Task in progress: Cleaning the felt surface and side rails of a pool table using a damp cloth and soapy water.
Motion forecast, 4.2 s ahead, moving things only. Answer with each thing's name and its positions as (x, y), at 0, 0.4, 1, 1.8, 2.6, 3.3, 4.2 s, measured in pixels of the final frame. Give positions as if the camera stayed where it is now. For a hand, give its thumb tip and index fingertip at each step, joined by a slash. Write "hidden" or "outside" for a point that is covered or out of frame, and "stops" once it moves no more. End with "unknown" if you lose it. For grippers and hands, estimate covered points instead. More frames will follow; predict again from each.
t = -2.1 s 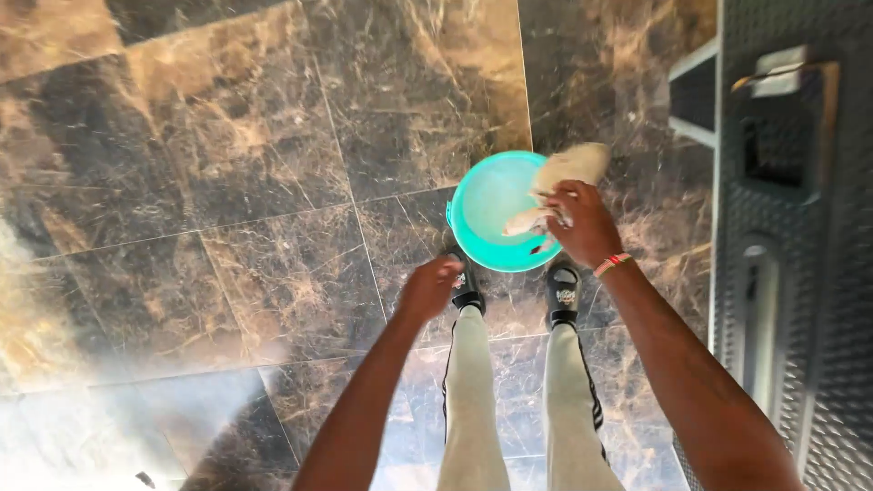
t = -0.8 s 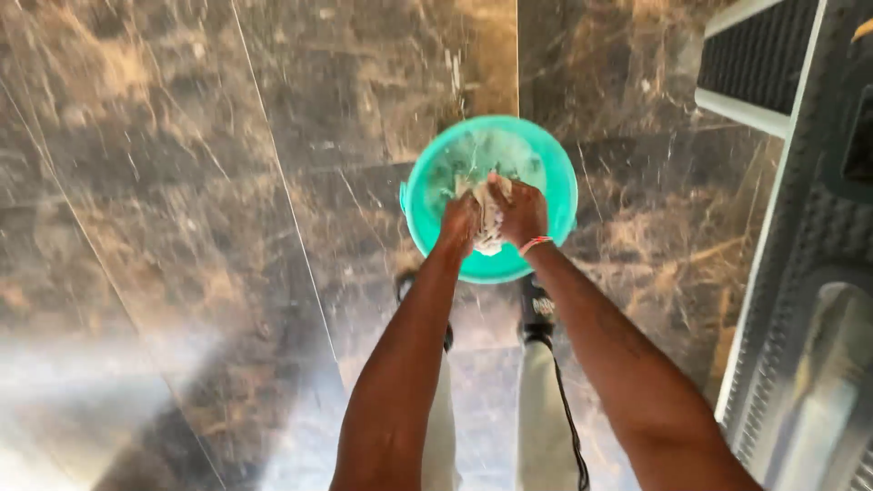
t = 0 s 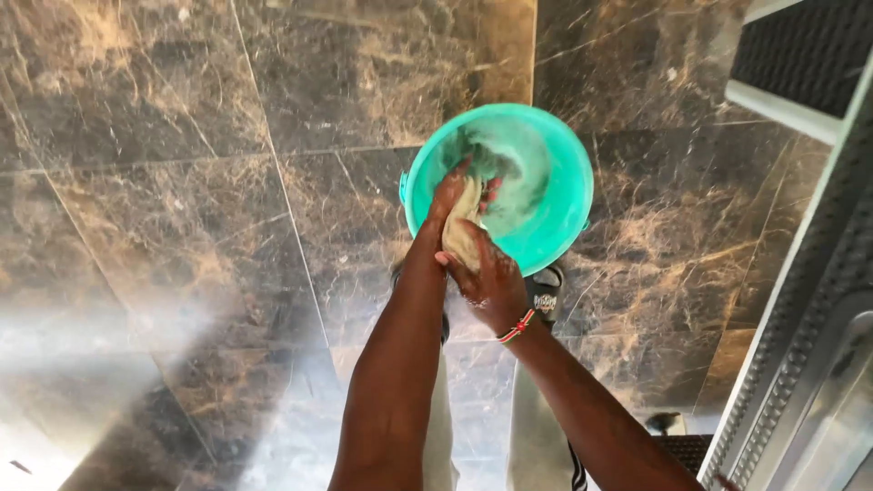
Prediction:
off-white cleaning cloth: (464, 221) (475, 177) (452, 221) (481, 227) (498, 244) (500, 241) (606, 331)
left hand: (467, 156)/(499, 178) (475, 208)/(460, 211) (465, 168)/(486, 182) (478, 196)/(477, 211) (475, 184)/(509, 221) (509, 170)/(498, 186) (737, 234)/(642, 250)
right hand: (443, 245)/(465, 208) (493, 165)/(510, 170) (446, 243)/(449, 218) (482, 230)/(486, 214) (504, 248)/(491, 252) (487, 273)/(492, 278) (560, 380)/(558, 329)

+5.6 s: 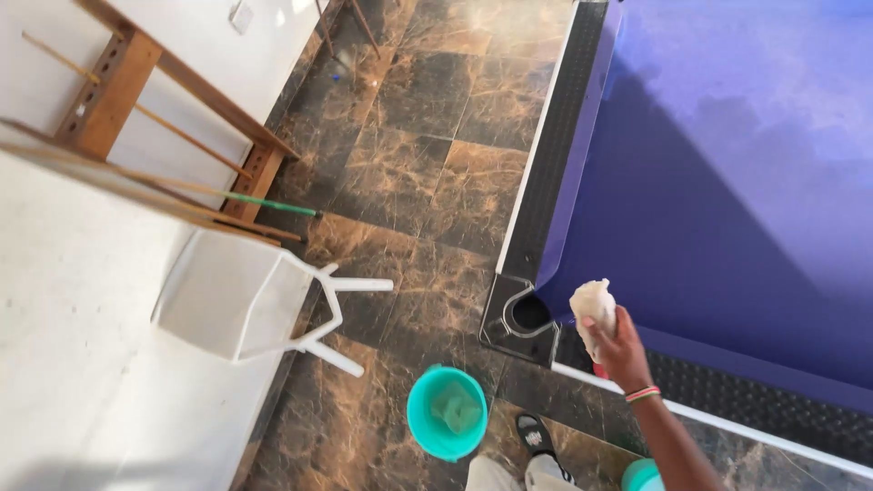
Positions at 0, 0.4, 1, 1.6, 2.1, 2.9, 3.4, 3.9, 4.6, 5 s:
off-white cleaning cloth: (592, 310) (533, 248) (546, 266) (569, 166) (566, 125) (571, 115) (550, 109) (533, 178) (556, 190) (597, 47)
right hand: (583, 319)/(597, 309) (514, 269)/(538, 243) (540, 268)/(558, 266) (553, 190)/(576, 173) (566, 152)/(576, 113) (563, 137)/(577, 103) (540, 127)/(558, 102) (529, 202)/(544, 172) (551, 206)/(568, 181) (595, 61)/(609, 37)

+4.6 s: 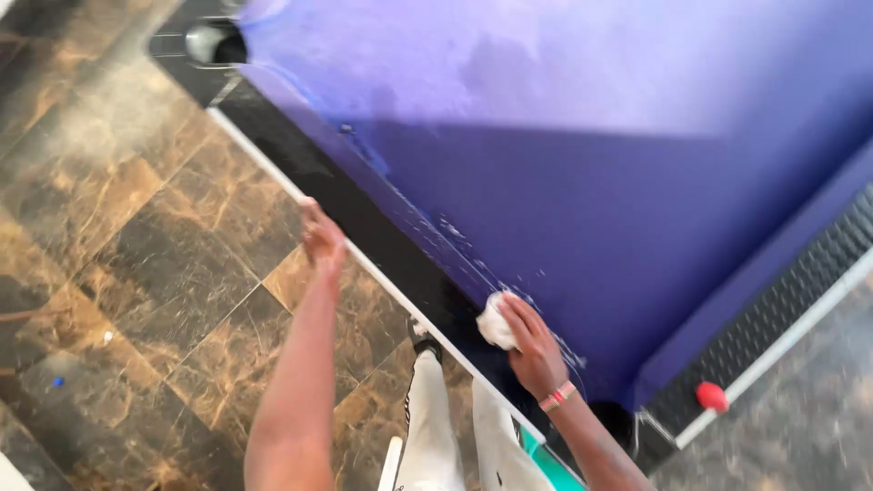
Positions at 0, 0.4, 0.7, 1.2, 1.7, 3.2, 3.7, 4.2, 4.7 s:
off-white cleaning cloth: (496, 321) (310, 131) (269, 110) (269, 99) (245, 115) (256, 48) (408, 190) (411, 133) (420, 82)
left hand: (307, 202)/(311, 204) (317, 201)/(334, 217) (310, 206)/(337, 224) (318, 206)/(339, 228) (315, 231)/(338, 235) (220, 74)/(189, 101) (220, 75)/(185, 104) (222, 85)/(179, 92) (221, 94)/(172, 97)
right hand: (509, 336)/(497, 306) (327, 144)/(309, 110) (298, 129)/(266, 93) (287, 114)/(270, 82) (269, 134)/(230, 84) (282, 61)/(242, 19) (427, 194)/(406, 173) (434, 139)/(421, 121) (423, 92)/(419, 74)

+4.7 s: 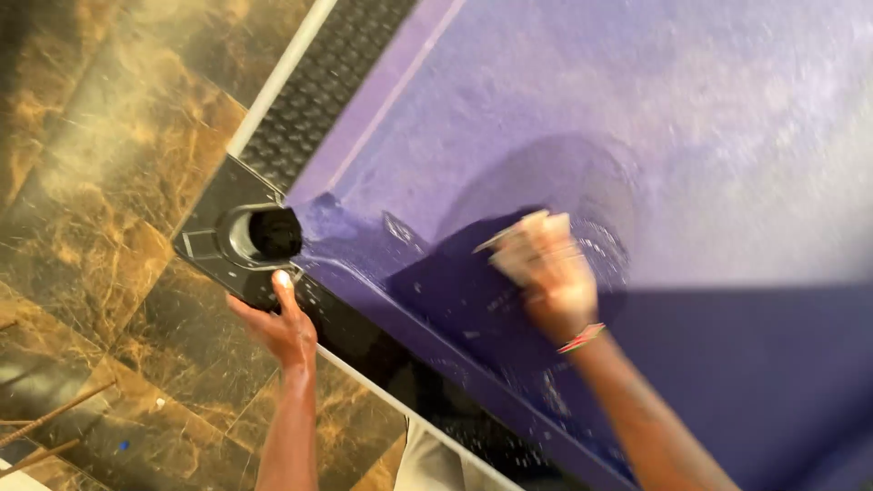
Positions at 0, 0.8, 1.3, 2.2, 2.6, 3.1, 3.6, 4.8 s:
off-white cleaning cloth: (520, 250) (409, 129) (386, 130) outside (364, 173) (344, 206) (334, 215) (426, 196)
left hand: (276, 274)/(220, 286) (307, 170)/(232, 116) (326, 198)/(257, 104) (327, 191)/(271, 107) (311, 193)/(261, 101) (305, 203)/(269, 112) (280, 195)/(287, 138) (311, 134)/(358, 116)
right hand: (526, 265)/(516, 237) (407, 161)/(410, 116) (383, 144)/(400, 86) (539, 18)/outside (317, 222)/(347, 174) (318, 236)/(340, 202) (312, 230)/(338, 219) (405, 224)/(450, 200)

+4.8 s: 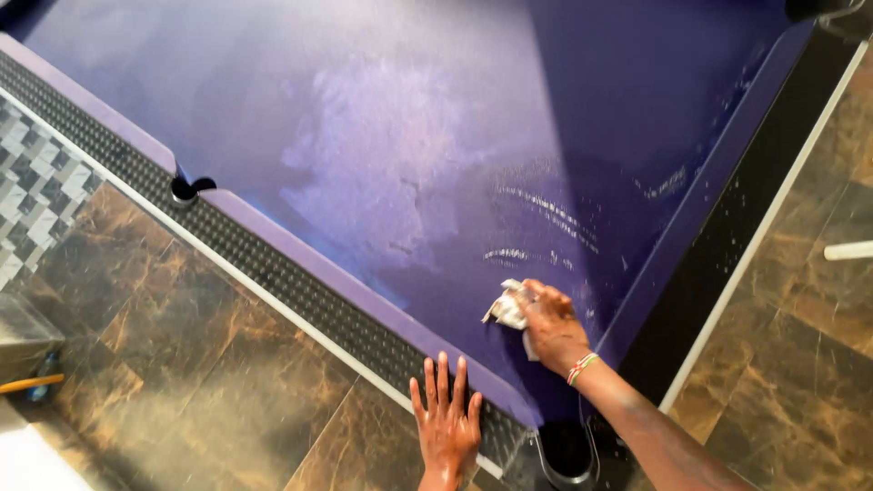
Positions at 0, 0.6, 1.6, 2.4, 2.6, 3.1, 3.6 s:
off-white cleaning cloth: (510, 308) (521, 184) (362, 192) (414, 112) (340, 189) (531, 130) (654, 162)
left hand: (479, 395)/(462, 360) (458, 387)/(441, 349) (347, 292)/(349, 268) (347, 288)/(350, 270) (342, 283)/(350, 266) (344, 286)/(351, 269) (343, 293)/(350, 274)
right hand: (535, 322)/(510, 289) (520, 180)/(514, 164) (365, 215)/(346, 191) (421, 126)/(423, 91) (362, 196)/(329, 183) (539, 131)/(533, 113) (663, 166)/(672, 147)

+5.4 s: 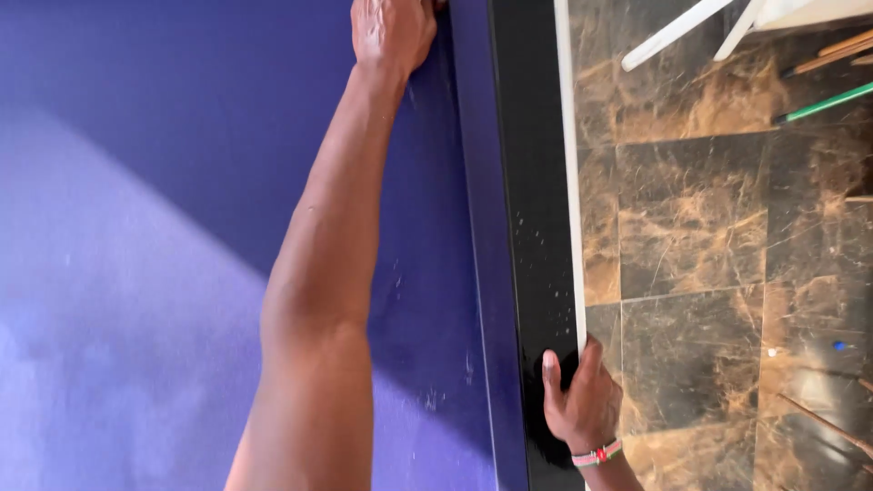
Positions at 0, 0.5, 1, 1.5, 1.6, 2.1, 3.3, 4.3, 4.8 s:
off-white cleaning cloth: hidden (471, 345) (479, 450) outside outside outside outside outside outside
right hand: (549, 360)/(581, 340) (548, 337)/(585, 323) (546, 327)/(579, 327) outside/(576, 456) outside outside outside outside outside

